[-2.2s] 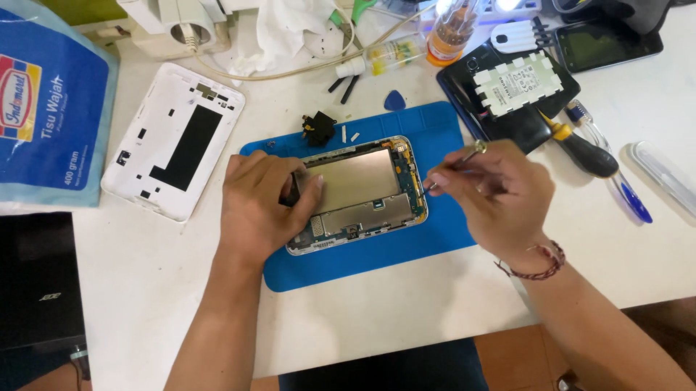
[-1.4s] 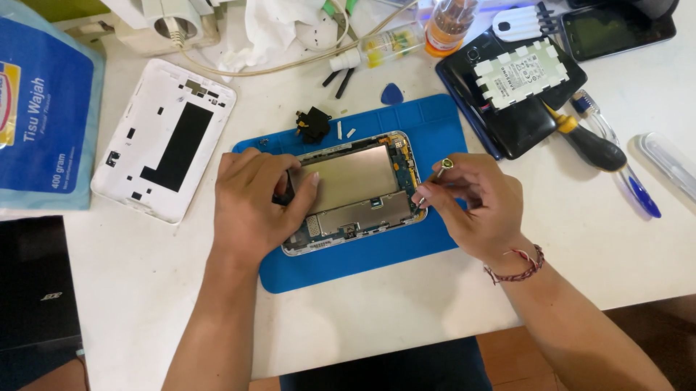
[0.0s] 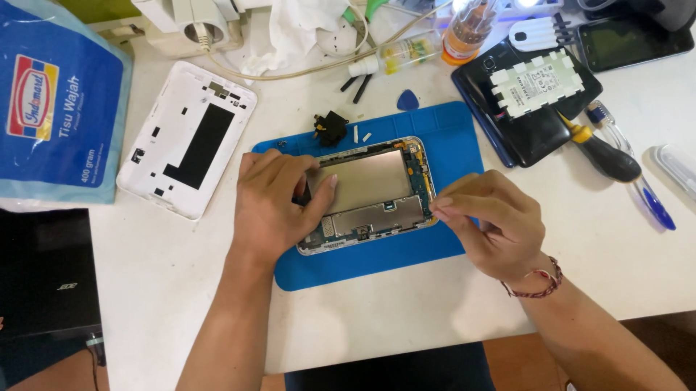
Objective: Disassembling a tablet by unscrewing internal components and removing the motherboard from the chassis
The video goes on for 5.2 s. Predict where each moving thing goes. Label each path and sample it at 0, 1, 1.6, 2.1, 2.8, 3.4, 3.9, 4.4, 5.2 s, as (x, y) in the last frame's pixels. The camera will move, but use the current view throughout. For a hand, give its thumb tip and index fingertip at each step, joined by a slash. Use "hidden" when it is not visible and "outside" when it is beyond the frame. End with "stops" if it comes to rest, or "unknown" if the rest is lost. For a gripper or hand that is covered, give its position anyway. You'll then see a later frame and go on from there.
right hand: (438, 206)/(433, 203) (449, 204)/(439, 201) (451, 210)/(453, 196) (437, 215)/(439, 206) (438, 213)/(442, 204) (448, 206)/(446, 194) (448, 208)/(451, 188) (455, 212)/(451, 201) (465, 199)/(465, 190)

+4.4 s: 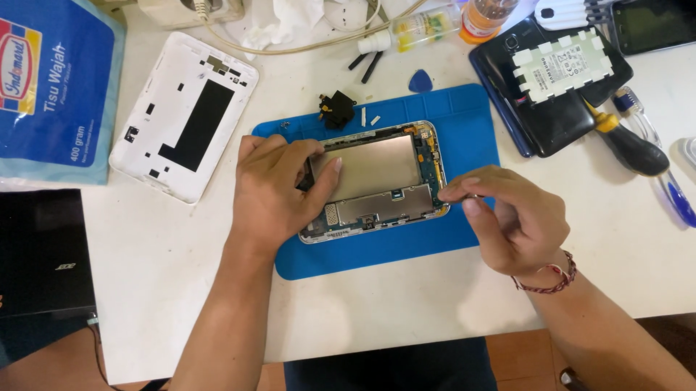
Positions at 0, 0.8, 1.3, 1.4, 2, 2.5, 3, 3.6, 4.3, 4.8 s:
thin metal precision screwdriver: (465, 197) (469, 196) (453, 194) (444, 195) (427, 200) (431, 186) (435, 183) (460, 197) (449, 204) (442, 208)
left hand: (336, 158)/(323, 154) (338, 158)/(322, 158) (360, 180)/(338, 174) (382, 202)/(359, 180) (375, 192)/(370, 194) (277, 130)/(285, 135) (258, 146)/(269, 133) (313, 157)/(313, 152) (315, 156)/(319, 147) (315, 155)/(319, 141)
right hand: (470, 204)/(466, 192) (482, 190)/(482, 180) (472, 193)/(489, 183) (466, 193)/(484, 189) (452, 200)/(469, 192) (456, 185)/(474, 179) (463, 180)/(475, 176) (471, 183)/(493, 174) (452, 208)/(469, 198) (434, 207)/(447, 203)

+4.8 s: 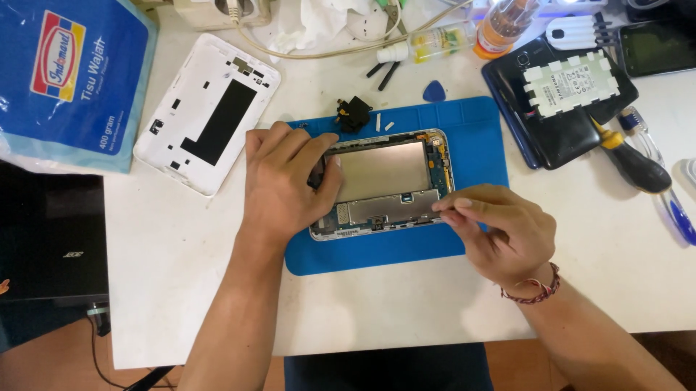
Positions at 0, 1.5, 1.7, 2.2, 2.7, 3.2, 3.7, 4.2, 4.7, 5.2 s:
thin metal precision screwdriver: (452, 211) (428, 212) (432, 216) (441, 215) (448, 210) (440, 214) (445, 213) (439, 208) (433, 209) (440, 207)
left hand: (333, 155)/(337, 142) (405, 189)/(391, 197) (407, 192)/(396, 197) (412, 194)/(405, 196) (406, 190)/(399, 190) (411, 204)/(400, 192) (408, 187)/(397, 192) (404, 187)/(395, 188) (413, 225)/(406, 210) (412, 216)/(411, 214)
right hand: (445, 210)/(458, 206) (431, 213)/(425, 212) (433, 214)/(437, 214) (441, 208)/(438, 212) (451, 211)/(457, 199) (449, 211)/(442, 208) (444, 211)/(453, 205) (450, 207)/(454, 200) (441, 205)/(444, 195) (458, 201)/(470, 188)

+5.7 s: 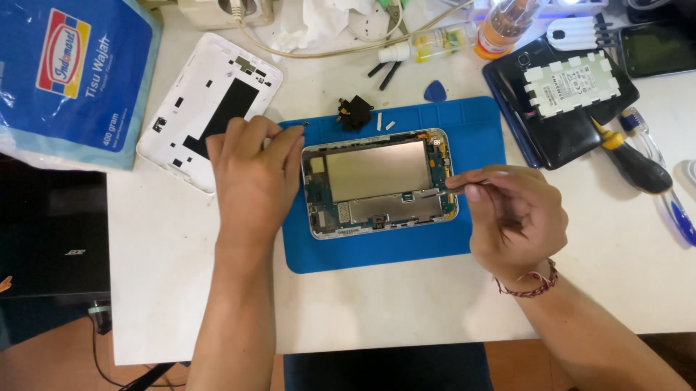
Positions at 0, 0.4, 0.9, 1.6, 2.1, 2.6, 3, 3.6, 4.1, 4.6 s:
thin metal precision screwdriver: (446, 191) (449, 189) (494, 157) (577, 152) (397, 195) (384, 199) (376, 207) (365, 218) (371, 212) (371, 214)
left hand: (297, 134)/(302, 136) (272, 145)/(283, 133) (297, 142)/(303, 144) (269, 142)/(282, 137) (270, 140)/(277, 129) (277, 138)/(283, 123) stops
right hand: (477, 188)/(495, 179) (482, 182)/(500, 166) (509, 142)/(524, 124) (642, 127)/(587, 129) (388, 193)/(387, 194) (374, 202)/(371, 200) (367, 210)/(366, 205) (351, 218)/(349, 216) (357, 214)/(355, 213) (354, 215)/(356, 213)

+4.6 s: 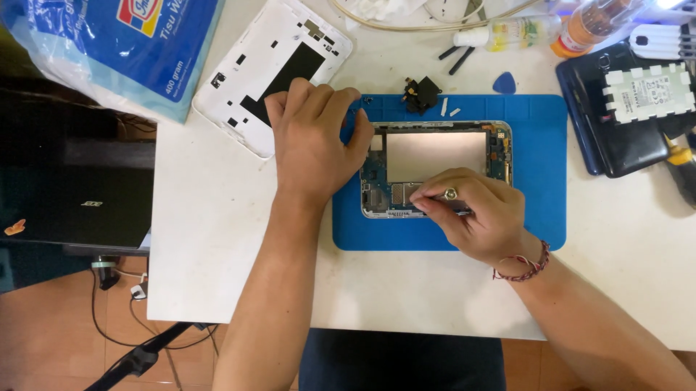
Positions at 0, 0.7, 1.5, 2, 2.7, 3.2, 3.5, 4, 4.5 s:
thin metal precision screwdriver: (437, 198) (424, 203) (424, 204) (426, 204) (428, 202) (426, 201) (426, 199) (427, 197) (456, 191)
left hand: (354, 109)/(358, 97) (356, 110)/(359, 99) (357, 109)/(358, 100) (357, 109)/(358, 100) (359, 107)/(359, 98) (355, 107)/(357, 96) (402, 211)/(399, 182) (408, 216)/(407, 196) (368, 155)/(365, 155)
right hand: (419, 197)/(422, 196) (414, 200)/(417, 192) (417, 201)/(407, 200) (427, 199)/(423, 199) (427, 202)/(423, 193) (421, 198)/(421, 189) (441, 198)/(427, 179) (440, 192)/(445, 182) (484, 183)/(493, 178)

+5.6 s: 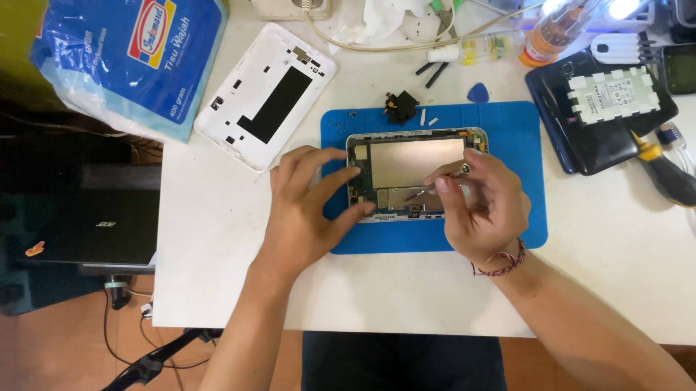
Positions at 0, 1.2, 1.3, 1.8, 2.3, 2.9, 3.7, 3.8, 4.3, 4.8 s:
thin metal precision screwdriver: (437, 184) (503, 121) hidden hidden hidden hidden hidden hidden hidden hidden
left hand: (368, 204)/(356, 175) (397, 223)/(356, 159) (398, 222)/(355, 160) (400, 222)/(356, 165) (399, 226)/(351, 172) (398, 227)/(354, 173) (393, 221)/(361, 167) (394, 221)/(360, 167) (395, 219)/(348, 172) (392, 203)/(345, 175)
right hand: (450, 179)/(468, 155) (502, 123)/(491, 116) (506, 128)/(494, 127) (507, 122)/(501, 119) (488, 114)/(476, 115) (479, 117)/(470, 121) (480, 118)/(469, 122) (478, 119)/(467, 122) (482, 114)/(473, 116) (485, 115)/(474, 119)

